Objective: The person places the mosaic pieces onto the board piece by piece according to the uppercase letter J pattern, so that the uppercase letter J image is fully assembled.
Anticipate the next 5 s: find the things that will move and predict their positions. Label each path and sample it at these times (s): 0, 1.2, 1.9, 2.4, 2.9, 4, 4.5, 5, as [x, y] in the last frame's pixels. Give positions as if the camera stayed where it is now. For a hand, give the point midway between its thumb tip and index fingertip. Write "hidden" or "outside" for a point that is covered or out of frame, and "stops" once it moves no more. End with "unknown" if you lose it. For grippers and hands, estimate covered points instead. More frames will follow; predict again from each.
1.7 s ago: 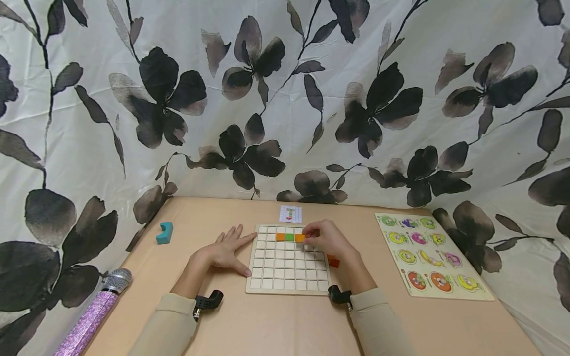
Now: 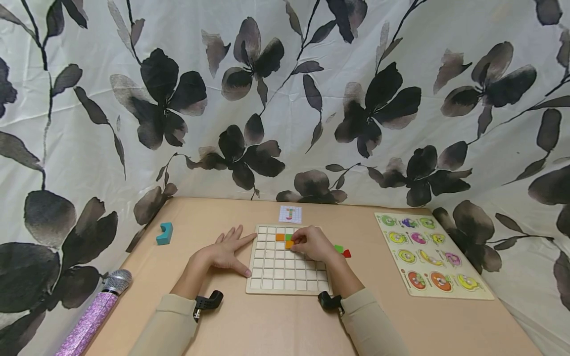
right hand: [289, 247] [288, 248] [292, 241] [300, 235] [312, 232] [329, 237] [333, 244] [334, 248]

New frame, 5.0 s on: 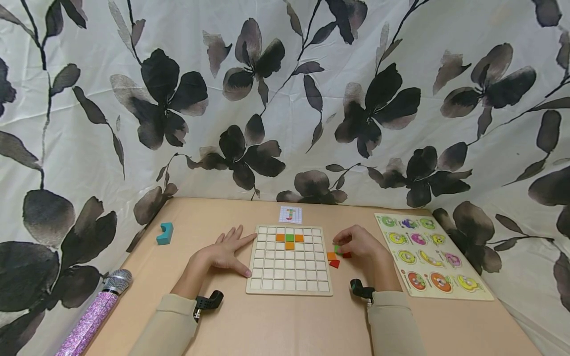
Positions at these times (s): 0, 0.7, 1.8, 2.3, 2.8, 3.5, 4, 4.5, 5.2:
green square mosaic tile: [338, 249] [337, 249] [336, 245] [332, 241] [326, 237] [316, 236] [308, 238] [303, 239] [294, 244]
right hand: [334, 248] [334, 250] [334, 243] [331, 238] [327, 237] [315, 237] [308, 240] [302, 242] [294, 248]

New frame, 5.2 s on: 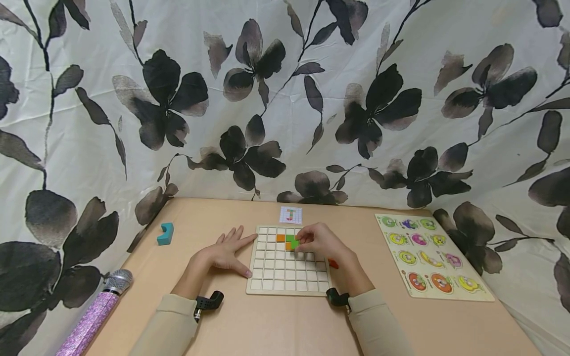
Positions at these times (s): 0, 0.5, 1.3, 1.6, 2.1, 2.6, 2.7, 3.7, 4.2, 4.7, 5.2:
green square mosaic tile: [295, 244] [292, 250] [291, 253] stops
right hand: [294, 248] [291, 254] [289, 258] [289, 258] [289, 259] [289, 259] [289, 259] [304, 240] [314, 241] [322, 244] [326, 250]

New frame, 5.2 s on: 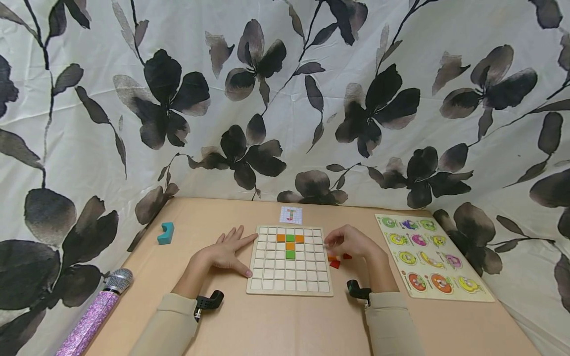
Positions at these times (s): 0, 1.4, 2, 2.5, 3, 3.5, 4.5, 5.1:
orange square mosaic tile: [331, 257] [330, 256] [331, 253] [332, 253] [332, 253] [332, 252] [325, 248] [316, 247]

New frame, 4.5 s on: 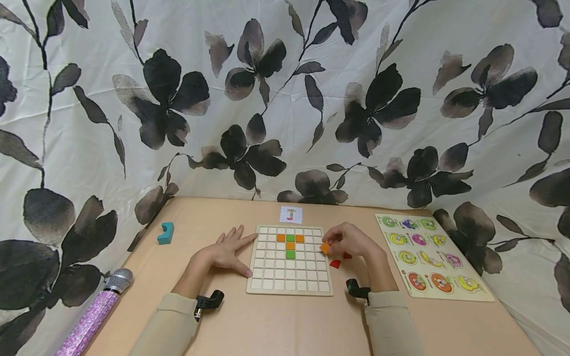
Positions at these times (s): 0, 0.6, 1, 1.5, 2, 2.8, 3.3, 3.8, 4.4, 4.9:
orange square mosaic tile: [325, 248] [316, 247] [313, 247] [307, 247] [302, 250] [295, 257] [292, 260] [290, 262] stops
right hand: [325, 248] [317, 248] [312, 249] [307, 251] [301, 254] [294, 260] [291, 264] stops

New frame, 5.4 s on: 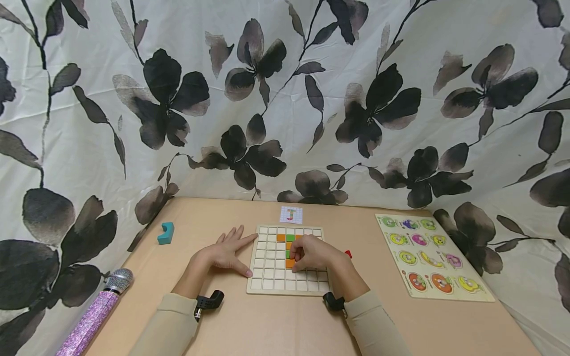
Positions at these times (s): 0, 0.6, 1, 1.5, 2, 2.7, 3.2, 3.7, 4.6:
right hand: [290, 268] [290, 265] [296, 251] [309, 243] [324, 239] [336, 244] [342, 250] [344, 256] [343, 255]

